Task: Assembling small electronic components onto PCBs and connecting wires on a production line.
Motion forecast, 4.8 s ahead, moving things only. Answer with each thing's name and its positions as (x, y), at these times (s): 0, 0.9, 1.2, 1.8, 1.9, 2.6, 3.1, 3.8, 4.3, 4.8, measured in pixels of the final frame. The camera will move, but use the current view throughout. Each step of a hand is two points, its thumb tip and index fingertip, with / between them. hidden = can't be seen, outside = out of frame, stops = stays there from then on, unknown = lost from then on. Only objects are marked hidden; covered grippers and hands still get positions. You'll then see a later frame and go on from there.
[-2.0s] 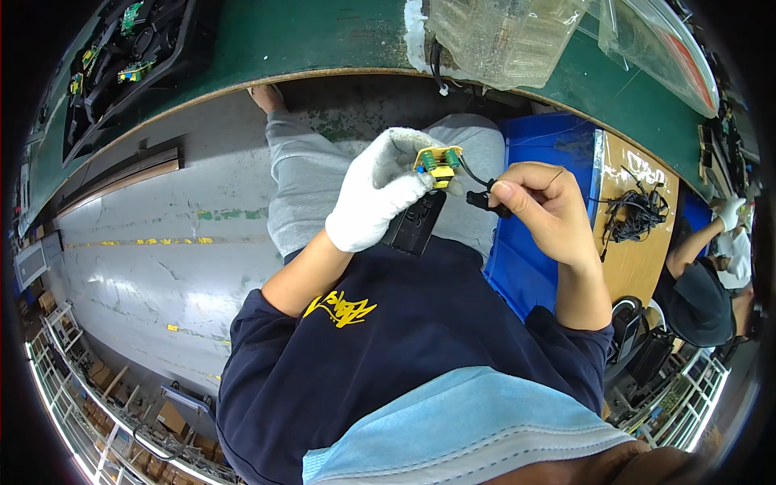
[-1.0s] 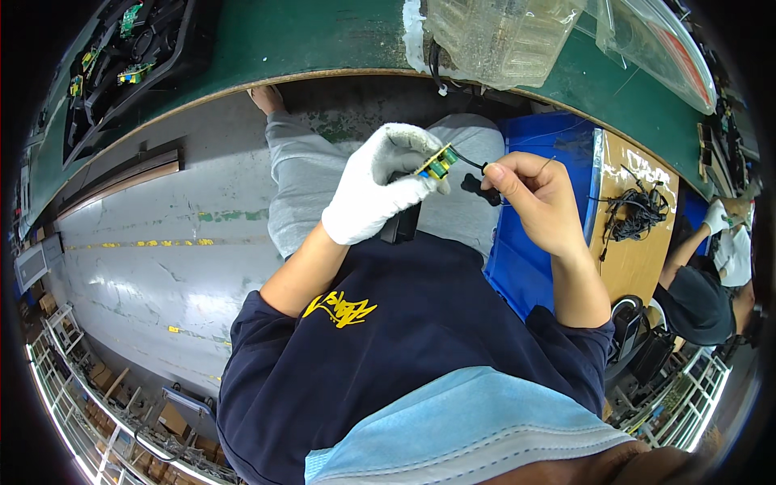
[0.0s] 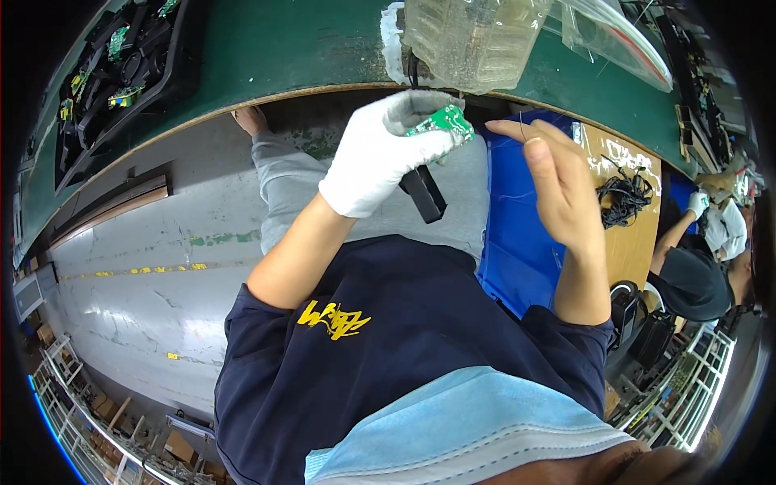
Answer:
circuit board with attached black adapter casing: (441, 126) (454, 115) (453, 115) (450, 120) (450, 120) (441, 134) (406, 170) hidden hidden hidden
thin silver solder wire: (523, 125) (490, 115) (488, 116) (485, 114) (485, 114) (549, 125) hidden hidden hidden hidden
left hand: (450, 139)/(449, 106) (469, 130)/(458, 96) (468, 129)/(458, 92) (462, 135)/(452, 97) (463, 135)/(453, 97) (453, 151)/(448, 110) (416, 193)/(417, 147) unknown
right hand: (520, 138)/(502, 125) (500, 124)/(510, 122) (498, 126)/(507, 122) (504, 127)/(508, 123) (502, 127)/(507, 122) (550, 141)/(551, 135) (523, 130)/(508, 146) (473, 173)/(473, 173) (471, 172)/(472, 172) (469, 180)/(472, 177)

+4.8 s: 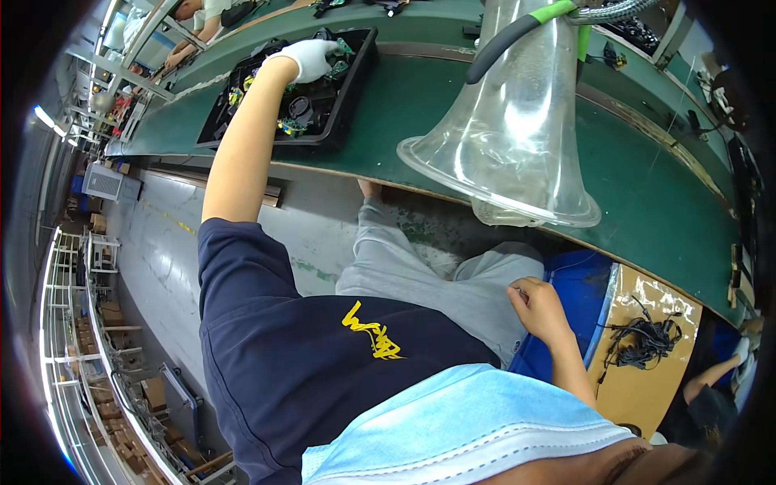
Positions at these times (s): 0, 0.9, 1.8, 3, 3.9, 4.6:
circuit board with attached black adapter casing: hidden (299, 51) (364, 202) (437, 252) (450, 264) (449, 271)
bundled black power cable: hidden hidden hidden (634, 330) (685, 285) (652, 235)
left hand: (327, 69)/(342, 51) (330, 68)/(330, 60) (347, 201)/(354, 181) (440, 248)/(455, 238) (455, 278)/(467, 257) (452, 285)/(462, 267)
right hand: (511, 294)/(515, 293) (509, 294)/(511, 292) (477, 305)/(479, 277) (646, 309)/(652, 307) (732, 301)/(729, 295) (647, 235)/(651, 221)

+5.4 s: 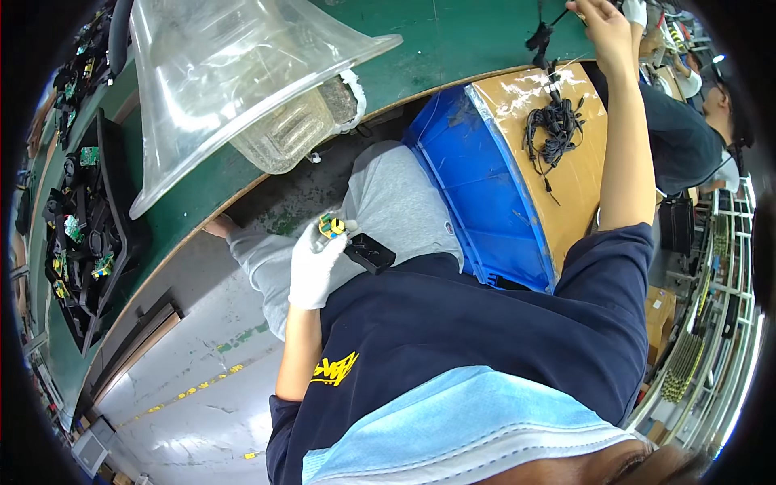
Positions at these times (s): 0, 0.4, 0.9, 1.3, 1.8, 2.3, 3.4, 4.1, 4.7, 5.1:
circuit board with attached black adapter casing: (331, 227) (330, 228) (329, 229) (328, 230) (323, 212) (337, 213) (342, 220) (338, 205) (321, 169) (324, 167)
bundled black power cable: (541, 39) (536, 17) (541, 22) (562, 9) (382, 217) (376, 216) (384, 224) (361, 223) (348, 205) (352, 199)
thin silver solder wire: hidden hidden hidden hidden (450, 152) hidden (429, 173) (390, 169) (357, 152) (355, 151)
left hand: (342, 234)/(336, 212) (342, 237)/(337, 216) (342, 237)/(335, 217) (340, 238)/(332, 218) (342, 226)/(320, 189) (355, 233)/(323, 205) (358, 241)/(326, 213) (343, 214)/(346, 186) (339, 174)/(323, 151) (345, 167)/(326, 149)
right hand: outside outside outside outside (397, 193)/(401, 181) (388, 213)/(395, 202) (382, 211)/(392, 204) (371, 195)/(368, 190) (381, 158)/(380, 150) (380, 157)/(380, 152)

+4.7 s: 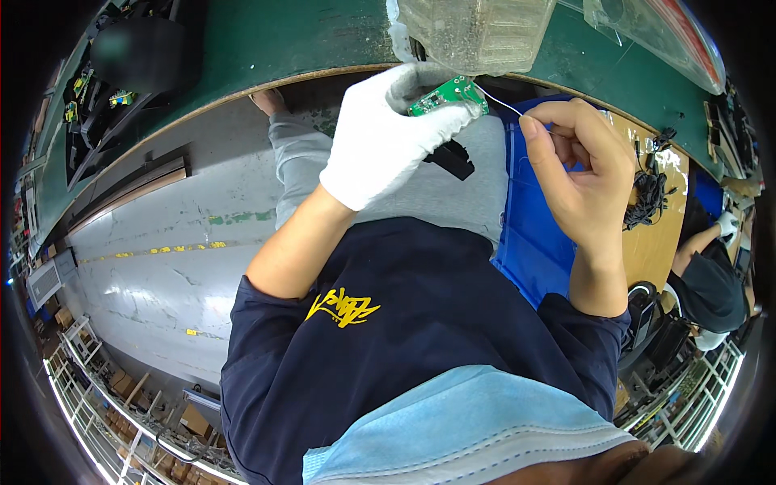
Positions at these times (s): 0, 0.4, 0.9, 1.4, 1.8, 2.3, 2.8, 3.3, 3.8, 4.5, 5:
circuit board with attached black adapter casing: (449, 97) (458, 97) (455, 97) (454, 103) (433, 110) (163, 120) hidden hidden hidden hidden hidden
circuit board with attached black adapter casing: hidden hidden hidden hidden hidden outside outside outside hidden hidden (110, 24)
thin silver solder wire: (506, 105) (507, 103) (506, 97) (491, 99) hidden hidden hidden hidden hidden hidden hidden
left hand: (468, 114)/(459, 80) (486, 111)/(468, 80) (478, 113)/(464, 81) (476, 122)/(467, 86) (454, 127)/(452, 85) (189, 137)/(201, 63) unknown
right hand: (526, 127)/(531, 120) (527, 126)/(534, 122) (524, 116)/(527, 114) (510, 115)/(511, 109) (543, 152)/(542, 149) (486, 150)/(477, 157) (474, 168)/(473, 173) (472, 169)/(472, 170) (471, 161)/(474, 164) (469, 162)/(471, 162) (552, 144)/(554, 137)

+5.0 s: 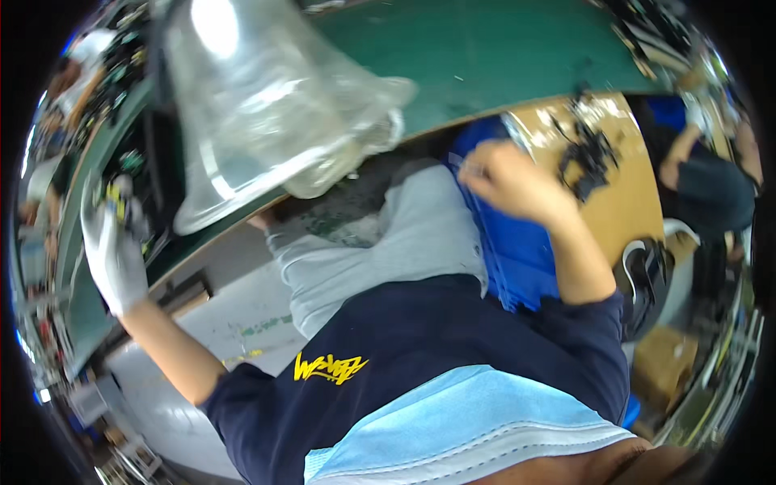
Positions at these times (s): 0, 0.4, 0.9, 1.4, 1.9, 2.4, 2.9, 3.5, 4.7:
circuit board with attached black adapter casing: (118, 196) (276, 243) (354, 241) (426, 279) (388, 261) (419, 262) (363, 235) stops
bundled black power cable: (580, 99) (589, 101) (613, 93) (505, 169) (431, 249) (403, 270) (389, 256) (391, 258) (392, 241)
left hand: (106, 202)/(99, 178) (267, 240)/(271, 216) (359, 251)/(353, 225) (421, 298)/(429, 258) (389, 283)/(395, 242) (422, 290)/(418, 247) (371, 254)/(352, 221) stops
right hand: (468, 177)/(472, 169) (581, 109)/(589, 106) (617, 79)/(621, 86) (509, 166)/(502, 153) (440, 261)/(440, 243) (404, 234)/(404, 228) (405, 247)/(397, 235) (403, 248)/(397, 238) (403, 242)/(401, 232)

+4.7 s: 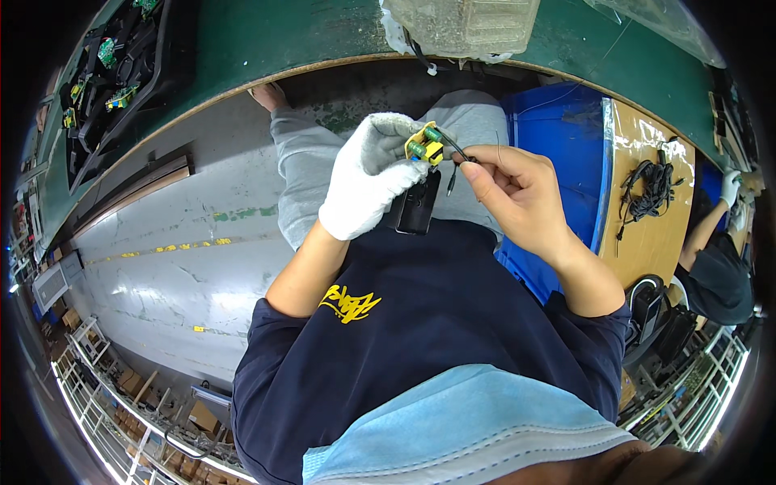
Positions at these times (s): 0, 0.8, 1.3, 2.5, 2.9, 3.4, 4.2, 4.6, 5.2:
circuit board with attached black adapter casing: (426, 145) (436, 136) (444, 116) (455, 86) (452, 89) (450, 92) (121, 111) hidden hidden
bundled black power cable: (456, 164) (457, 156) hidden hidden hidden hidden (232, 116) hidden hidden
thin silver solder wire: (498, 158) (519, 114) (521, 89) (497, 84) (497, 88) (516, 80) hidden hidden hidden
left hand: (423, 173)/(408, 126) (431, 135)/(421, 104) (454, 123)/(457, 90) (482, 99)/(467, 65) (476, 103)/(461, 67) (473, 106)/(462, 69) (122, 124)/(133, 57) unknown
right hand: (468, 169)/(464, 157) (473, 142)/(470, 141) (512, 114)/(493, 102) (514, 101)/(517, 94) (520, 104)/(523, 96) (529, 104)/(527, 94) (484, 146)/(480, 157) (483, 153)/(484, 151) (486, 149)/(488, 148)

